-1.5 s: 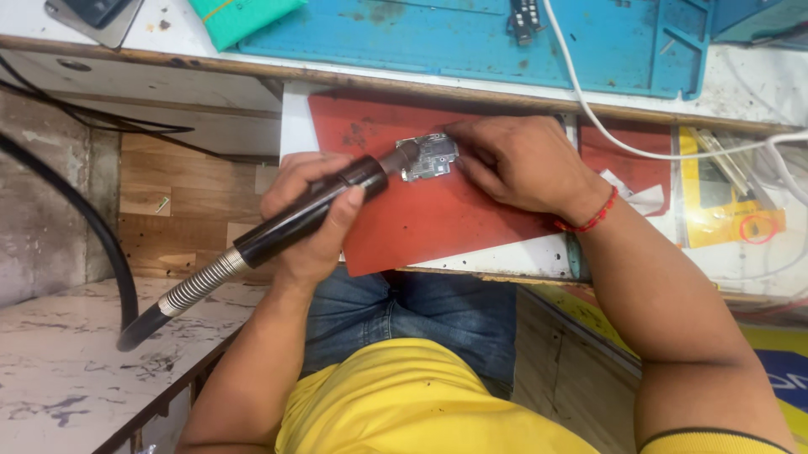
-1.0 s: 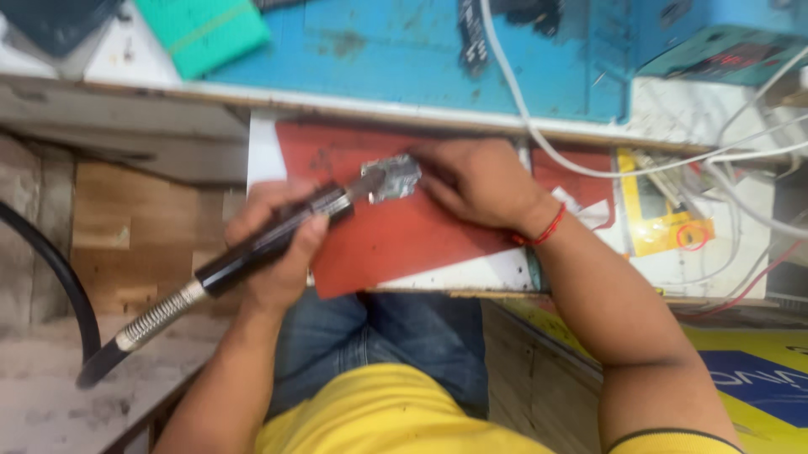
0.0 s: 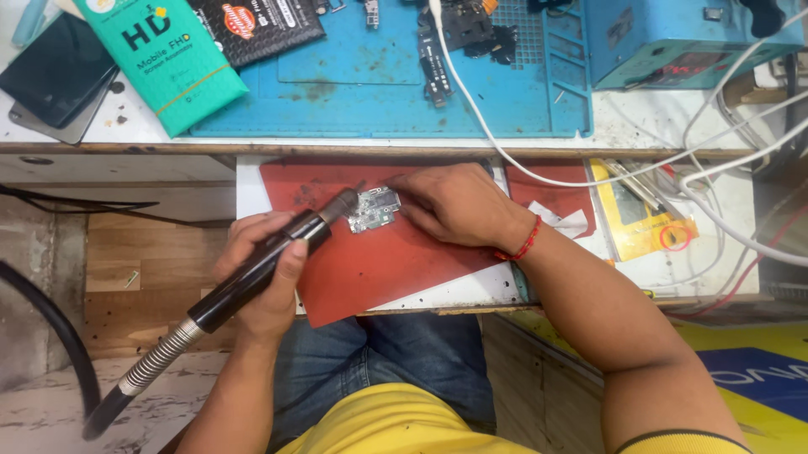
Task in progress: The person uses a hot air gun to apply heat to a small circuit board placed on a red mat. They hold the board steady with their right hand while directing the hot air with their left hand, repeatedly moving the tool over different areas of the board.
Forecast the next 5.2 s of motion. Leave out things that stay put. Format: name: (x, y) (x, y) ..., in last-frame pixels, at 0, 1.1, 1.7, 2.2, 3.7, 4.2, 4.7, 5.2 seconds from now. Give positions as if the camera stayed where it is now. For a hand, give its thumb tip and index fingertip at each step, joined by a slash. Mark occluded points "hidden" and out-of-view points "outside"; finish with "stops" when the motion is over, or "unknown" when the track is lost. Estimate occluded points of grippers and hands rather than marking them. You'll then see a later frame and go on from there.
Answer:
left hand: (310, 245)/(295, 223) (313, 256)/(299, 230) (312, 265)/(304, 239) (307, 249)/(293, 224) (306, 253)/(294, 233) (306, 248)/(295, 229) (312, 252)/(295, 228) (302, 256)/(291, 233)

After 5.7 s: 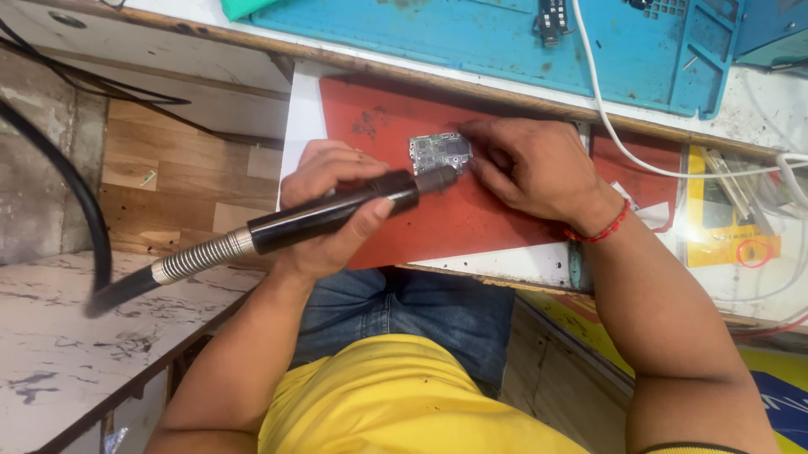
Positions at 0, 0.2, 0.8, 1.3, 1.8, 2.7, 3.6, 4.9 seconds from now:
left hand: (386, 194)/(372, 169) (376, 182)/(362, 153) (381, 195)/(371, 169) (382, 187)/(372, 166) (379, 181)/(365, 156) stops

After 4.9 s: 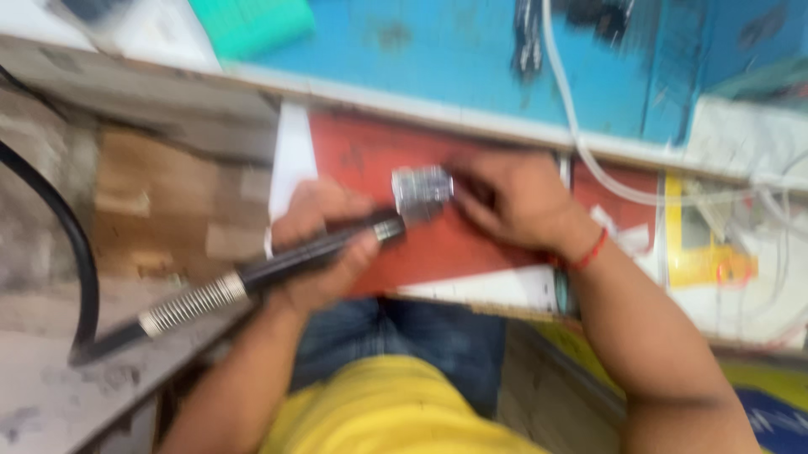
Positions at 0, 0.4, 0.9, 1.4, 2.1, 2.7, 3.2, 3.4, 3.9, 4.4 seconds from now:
left hand: (368, 227)/(356, 197) (351, 228)/(340, 201) (348, 221)/(335, 194) (362, 225)/(347, 199) (355, 229)/(346, 208) (351, 223)/(341, 195) (354, 225)/(342, 198) (344, 220)/(333, 197) (349, 221)/(339, 202) (361, 222)/(348, 202)
right hand: (459, 193)/(447, 162) (458, 205)/(448, 175) (480, 275)/(429, 223) (459, 269)/(444, 256) (457, 206)/(453, 170) (454, 210)/(447, 179) (454, 207)/(444, 177) (452, 207)/(443, 175) (455, 202)/(447, 174) (458, 197)/(447, 164)

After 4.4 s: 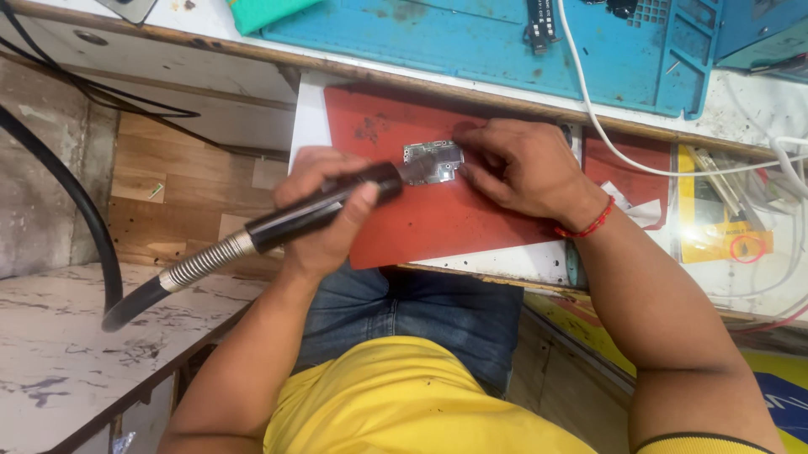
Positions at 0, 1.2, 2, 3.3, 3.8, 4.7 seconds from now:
right hand: (471, 167)/(461, 133) (466, 187)/(455, 135) (468, 167)/(455, 133) (471, 168)/(461, 136) stops

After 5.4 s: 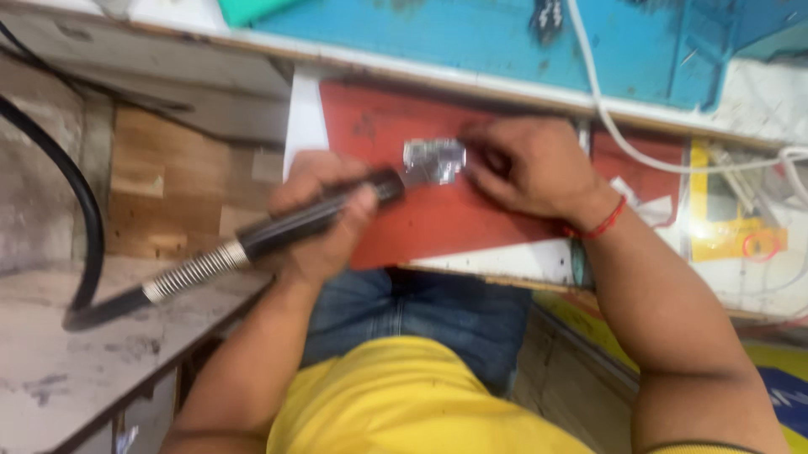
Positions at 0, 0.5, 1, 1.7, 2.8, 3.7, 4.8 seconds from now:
left hand: (372, 196)/(358, 175) (366, 199)/(352, 175) (353, 188)/(341, 168) (352, 195)/(345, 172) (357, 195)/(346, 170) (364, 188)/(352, 166) (365, 198)/(349, 168)
right hand: (469, 169)/(459, 137) (465, 168)/(455, 135) (464, 172)/(452, 135) (469, 165)/(455, 125) (472, 162)/(457, 131) (454, 228)/(448, 149) (468, 172)/(456, 136)

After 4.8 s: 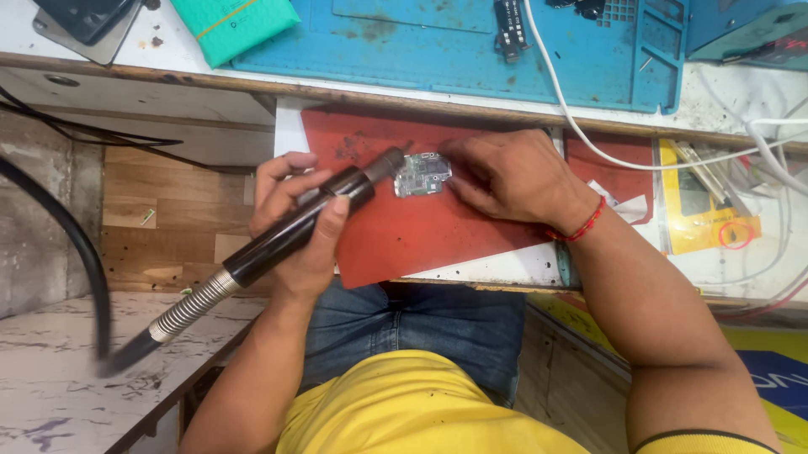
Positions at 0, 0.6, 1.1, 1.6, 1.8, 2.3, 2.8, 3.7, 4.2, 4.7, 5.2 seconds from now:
left hand: (355, 213)/(339, 186) (352, 216)/(339, 188) (358, 213)/(346, 190) (363, 211)/(350, 184) (366, 215)/(353, 189) (365, 216)/(354, 190) (363, 215)/(351, 189) (364, 216)/(351, 189) (357, 213)/(343, 194) (371, 219)/(353, 195) (366, 221)/(346, 197)
right hand: (454, 183)/(441, 149) (453, 184)/(443, 156) (456, 181)/(446, 152) (470, 167)/(460, 130) (498, 155)/(489, 127) (489, 168)/(526, 125) (479, 160)/(473, 97) (471, 243)/(468, 233) (447, 203)/(445, 135) (453, 176)/(438, 145) (452, 178)/(440, 146)

